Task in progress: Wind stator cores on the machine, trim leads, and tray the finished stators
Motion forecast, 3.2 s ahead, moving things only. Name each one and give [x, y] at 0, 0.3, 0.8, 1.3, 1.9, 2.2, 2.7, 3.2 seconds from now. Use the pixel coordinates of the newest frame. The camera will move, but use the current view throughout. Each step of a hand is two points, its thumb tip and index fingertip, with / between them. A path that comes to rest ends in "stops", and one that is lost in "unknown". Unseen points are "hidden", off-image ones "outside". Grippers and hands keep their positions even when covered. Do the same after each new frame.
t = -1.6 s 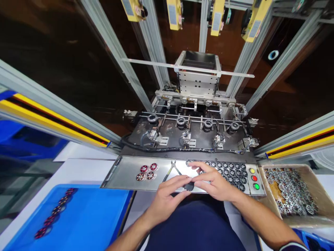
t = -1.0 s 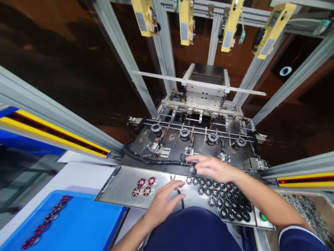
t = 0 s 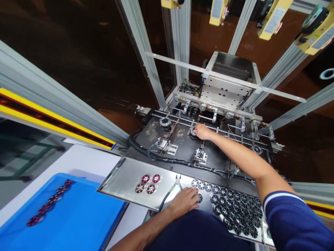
black unwound stator core: [199, 198] [198, 199] [185, 229] outside [234, 149] [227, 140] [225, 140] hidden
black unwound stator core: [214, 199] [214, 199] [214, 199] [214, 199] [214, 199] [214, 199] [206, 209] [208, 209]
left hand: [197, 207]/[198, 199] [198, 205]/[199, 200] [183, 227]/[186, 206] outside/[213, 233] [207, 225]/[213, 218] [206, 224]/[218, 215] [206, 219]/[209, 213] [212, 218]/[214, 214]
right hand: [191, 132]/[192, 130] [191, 132]/[193, 130] [191, 244]/[184, 214] outside [229, 156]/[227, 160] [224, 142]/[223, 139] [222, 142]/[222, 140] unknown

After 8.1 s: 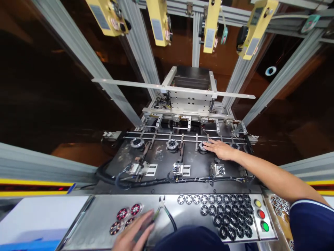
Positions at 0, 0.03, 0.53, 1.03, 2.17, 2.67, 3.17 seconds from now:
left hand: [149, 220]/[153, 205] [149, 220]/[153, 205] [171, 154]/[175, 145] [137, 146]/[139, 138] unknown
right hand: [218, 151]/[203, 148] [218, 151]/[203, 148] [212, 151]/[203, 149] [246, 179]/[242, 170] [262, 237]/[266, 224] [256, 231]/[264, 223] [259, 222]/[261, 212]

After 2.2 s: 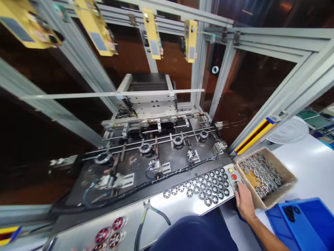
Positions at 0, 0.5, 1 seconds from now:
right hand: [237, 192]/[237, 181] [233, 191]/[237, 182] [234, 183]/[234, 176]

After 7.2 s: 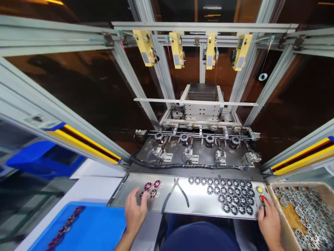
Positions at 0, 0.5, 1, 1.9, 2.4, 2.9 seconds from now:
left hand: [146, 193]/[141, 187] [143, 182]/[142, 182] [145, 183]/[144, 183] [145, 184]/[145, 184] [144, 183]/[144, 183] [118, 202]/[122, 201]
right hand: [261, 208]/[262, 198] [263, 211]/[262, 198] [263, 211]/[261, 198] [267, 211]/[264, 200] [259, 197]/[257, 192] [162, 141]/[162, 139]

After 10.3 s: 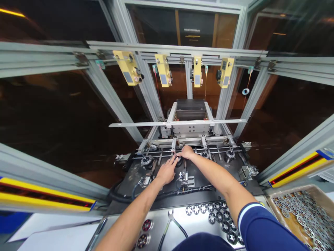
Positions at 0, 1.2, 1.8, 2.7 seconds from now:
left hand: [177, 172]/[179, 160] [207, 167]/[207, 158] [206, 168]/[206, 158] [204, 169]/[206, 157]
right hand: [177, 151]/[179, 148] [240, 178]/[239, 178] [205, 155]/[206, 153] [206, 147]/[208, 147]

